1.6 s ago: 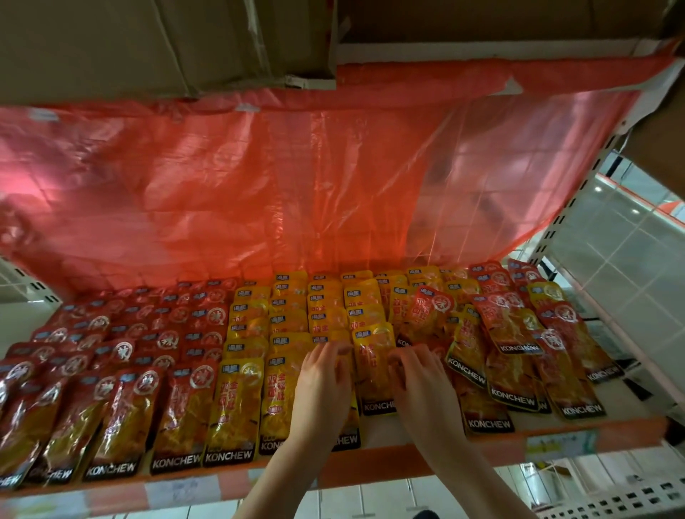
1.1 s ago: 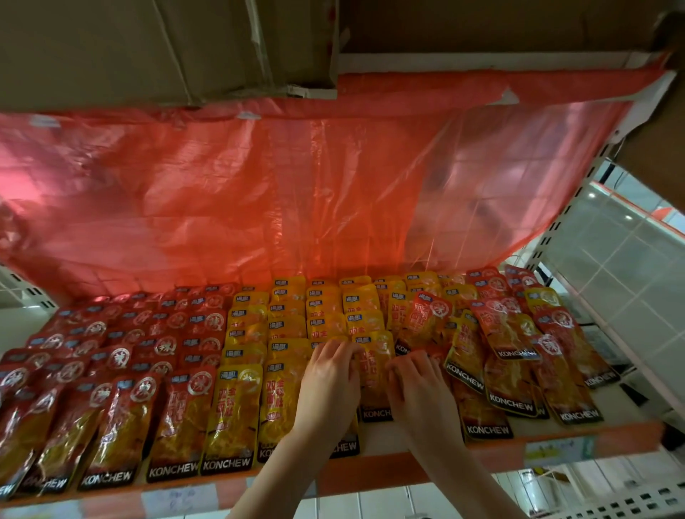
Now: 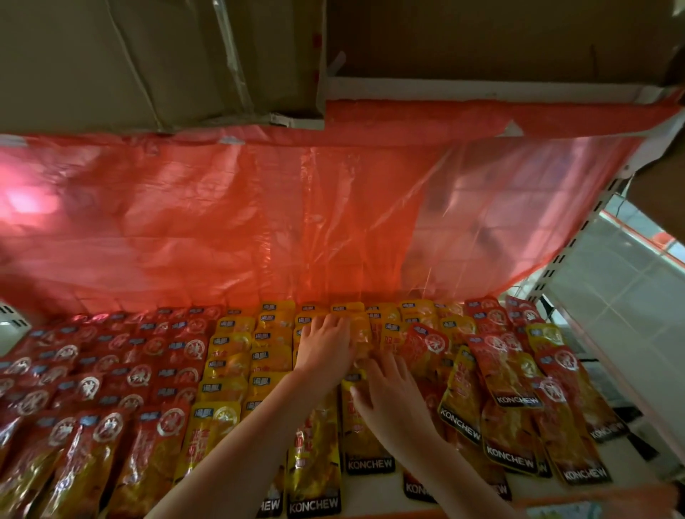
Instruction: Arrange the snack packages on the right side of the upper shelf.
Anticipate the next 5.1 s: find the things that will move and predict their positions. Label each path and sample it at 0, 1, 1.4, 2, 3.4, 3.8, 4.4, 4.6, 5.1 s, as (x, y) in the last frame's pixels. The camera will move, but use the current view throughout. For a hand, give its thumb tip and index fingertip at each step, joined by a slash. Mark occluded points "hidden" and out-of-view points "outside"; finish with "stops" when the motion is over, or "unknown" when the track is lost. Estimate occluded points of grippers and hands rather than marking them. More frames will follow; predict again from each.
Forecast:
yellow KONCHEW snack packet: (462, 396) (462, 396) (464, 375) (477, 385) (369, 450) (364, 450) (382, 440) stops
left hand: (358, 330)/(351, 314) (430, 358)/(432, 345) (464, 384)/(448, 358) (456, 380)/(465, 370) (329, 427)/(342, 399) (335, 443)/(343, 413) (356, 415)/(366, 382) (389, 376)/(396, 356) (404, 364)/(407, 324)
right hand: (351, 389)/(356, 358) (453, 390)/(445, 378) (473, 402)/(475, 384) (485, 395)/(481, 383) (361, 426)/(377, 378) (366, 424)/(383, 381) (396, 398)/(393, 374) (431, 368)/(423, 335) (426, 356)/(422, 317)

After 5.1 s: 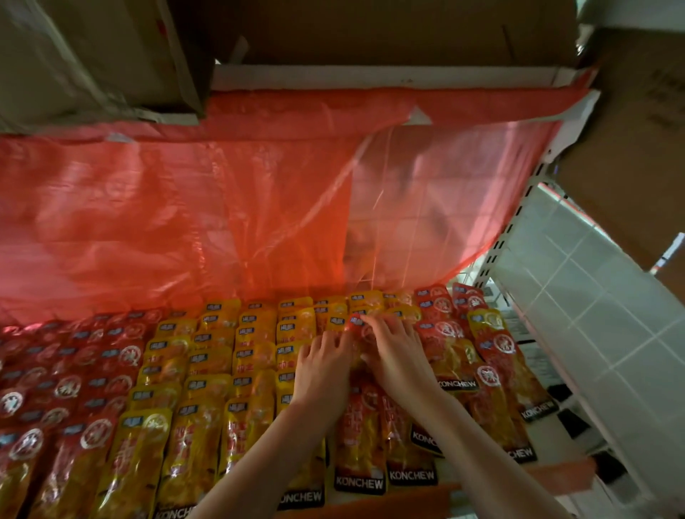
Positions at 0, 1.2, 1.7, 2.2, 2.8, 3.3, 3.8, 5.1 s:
red KONCHEW snack packet: (364, 337) (444, 341) (440, 352) (445, 343) stops
red KONCHEW snack packet: (361, 439) (361, 439) (361, 439) (361, 439) (367, 437) (348, 426) (364, 400) (461, 352)
red KONCHEW snack packet: (407, 441) (407, 441) (407, 441) (407, 441) (403, 431) (388, 411) (403, 391) (480, 347)
left hand: (345, 358)/(349, 318) (369, 366)/(368, 338) (392, 398)/(377, 352) (379, 390)/(381, 362) (388, 382)/(379, 357) (365, 369)/(365, 348) (373, 349)/(377, 335) (390, 387)/(392, 362)
right hand: (366, 349)/(363, 310) (443, 336)/(459, 310) (456, 355)/(458, 338) (426, 387)/(412, 372) (409, 398)/(397, 387) (415, 386)/(408, 371) (407, 387)/(403, 377) (475, 341)/(482, 326)

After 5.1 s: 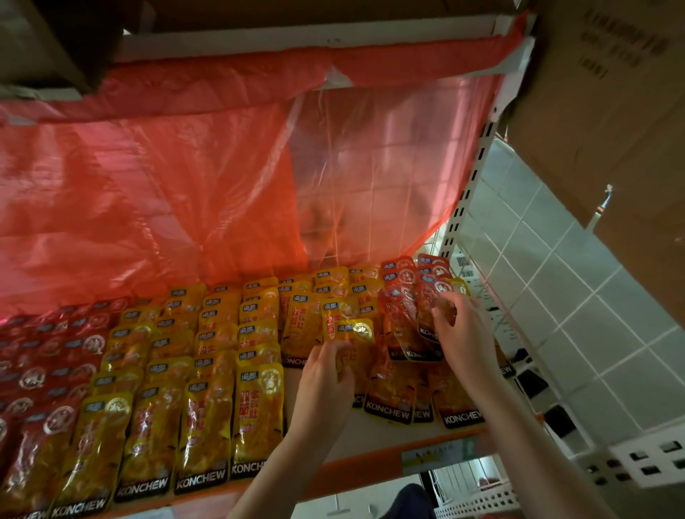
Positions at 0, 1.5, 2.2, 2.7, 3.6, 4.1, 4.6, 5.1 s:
yellow KONCHEW snack packet: (356, 353) (356, 353) (356, 353) (356, 353) (356, 353) (336, 343) (300, 354) (293, 344)
left hand: (346, 359)/(349, 335) (263, 332)/(264, 302) (290, 347)/(293, 317) (296, 379)/(296, 350) (334, 355)/(335, 335) (341, 357)/(330, 326) (295, 361)/(292, 332) (275, 356)/(282, 330)
right hand: (434, 310)/(442, 295) (298, 301)/(294, 285) (291, 292)/(296, 278) (288, 289)/(285, 275) (353, 366)/(351, 351) (355, 367)/(349, 358) (357, 363)/(345, 345) (311, 329)/(318, 298)

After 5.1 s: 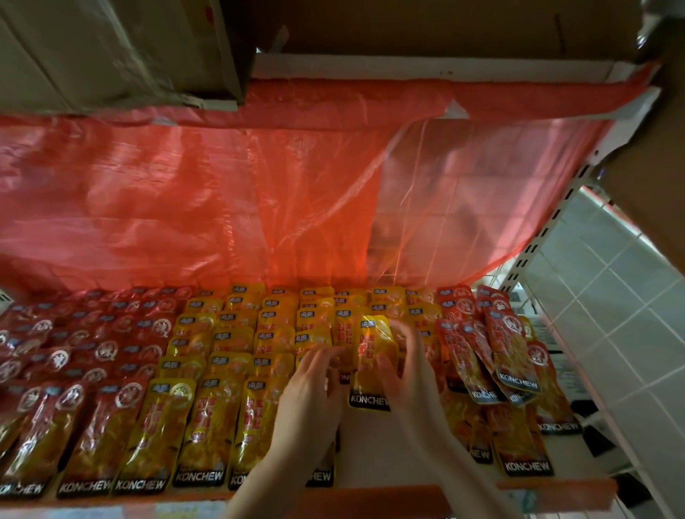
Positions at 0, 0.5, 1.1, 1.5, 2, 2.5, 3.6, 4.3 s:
red KONCHEW snack packet: (462, 358) (462, 358) (462, 358) (462, 358) (462, 358) (462, 358) (426, 348) (399, 337)
red KONCHEW snack packet: (488, 356) (488, 356) (488, 356) (488, 356) (488, 356) (488, 356) (443, 347) (421, 337)
red KONCHEW snack packet: (512, 351) (512, 351) (512, 351) (512, 351) (512, 351) (512, 351) (458, 352) (433, 340)
yellow KONCHEW snack packet: (374, 362) (355, 366) stops
red KONCHEW snack packet: (519, 437) (519, 437) (519, 437) (519, 437) (519, 437) (519, 437) (519, 437) (482, 401)
left hand: (338, 368)/(347, 343) (316, 403)/(321, 369) (319, 397)/(319, 369) (317, 398)/(325, 365) (395, 423)/(405, 389) (435, 380)/(433, 358) (457, 361)/(410, 336) (428, 360)/(391, 330)
right hand: (376, 347)/(385, 317) (362, 363)/(363, 328) (358, 375)/(364, 340) (359, 369)/(358, 339) (446, 385)/(459, 355) (447, 385)/(467, 356) (461, 388)/(454, 369) (494, 381)/(495, 365)

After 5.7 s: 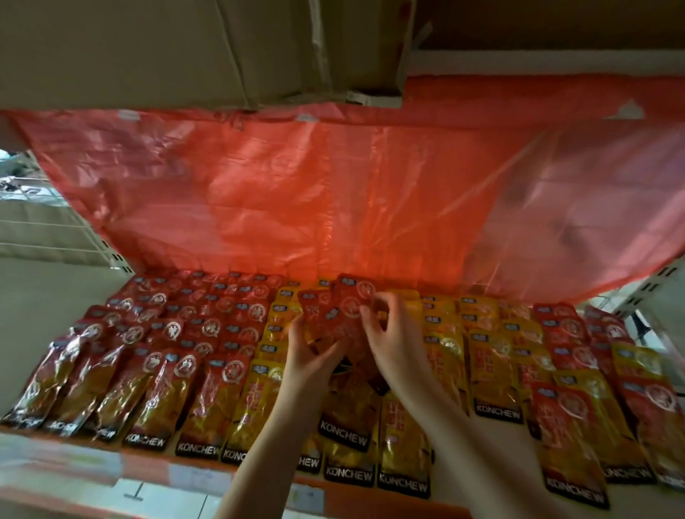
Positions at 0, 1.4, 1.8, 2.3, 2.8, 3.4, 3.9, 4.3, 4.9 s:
red KONCHEW snack packet: (317, 316) (286, 324) stops
red KONCHEW snack packet: (337, 310) (314, 316) (314, 316) (314, 316) (314, 316) (314, 316) (314, 316) hidden hidden
red KONCHEW snack packet: (358, 310) (373, 339) stops
red KONCHEW snack packet: (348, 385) (306, 385) stops
red KONCHEW snack packet: (567, 441) (567, 441) (579, 433) (577, 428) (566, 435) (372, 359) (332, 346) stops
left hand: (348, 339)/(322, 306) (466, 382)/(473, 367) (548, 428)/(552, 409) (554, 432)/(549, 394) (542, 418)/(565, 399) (348, 349)/(358, 341) (305, 351)/(314, 332) (396, 369)/(414, 357) (471, 384)/(479, 368)
right hand: (359, 305)/(371, 288) (499, 395)/(482, 384) (565, 412)/(571, 403) (572, 422)/(569, 408) (571, 407)/(573, 390) (406, 362)/(396, 351) (367, 376)/(354, 365) (482, 365)/(470, 345) (481, 366)/(496, 317)

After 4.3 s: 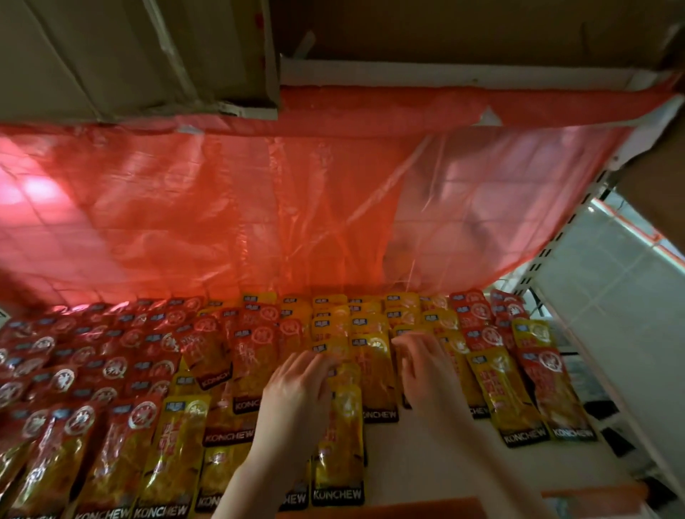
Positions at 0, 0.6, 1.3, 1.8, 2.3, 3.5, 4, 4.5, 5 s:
yellow KONCHEW snack packet: (412, 334) (418, 365) (420, 399) (389, 401) (379, 366) stops
yellow KONCHEW snack packet: (402, 319) (402, 319) (402, 319) (402, 319) (402, 319) (426, 410) (387, 441) stops
left hand: (324, 379)/(338, 365) (395, 381)/(403, 363) (362, 373)/(374, 353) (377, 434)/(386, 386) (378, 425)/(380, 388) (358, 406)/(370, 385) (352, 418)/(363, 392) (388, 407)/(402, 381) (439, 351)/(434, 330)
right hand: (407, 360)/(395, 342) (407, 360)/(416, 311) (421, 345)/(412, 339) (391, 364)/(390, 351) (422, 351)/(419, 334) (421, 353)/(418, 347) (388, 397)/(388, 382) (434, 368)/(432, 356) (436, 376)/(446, 351)

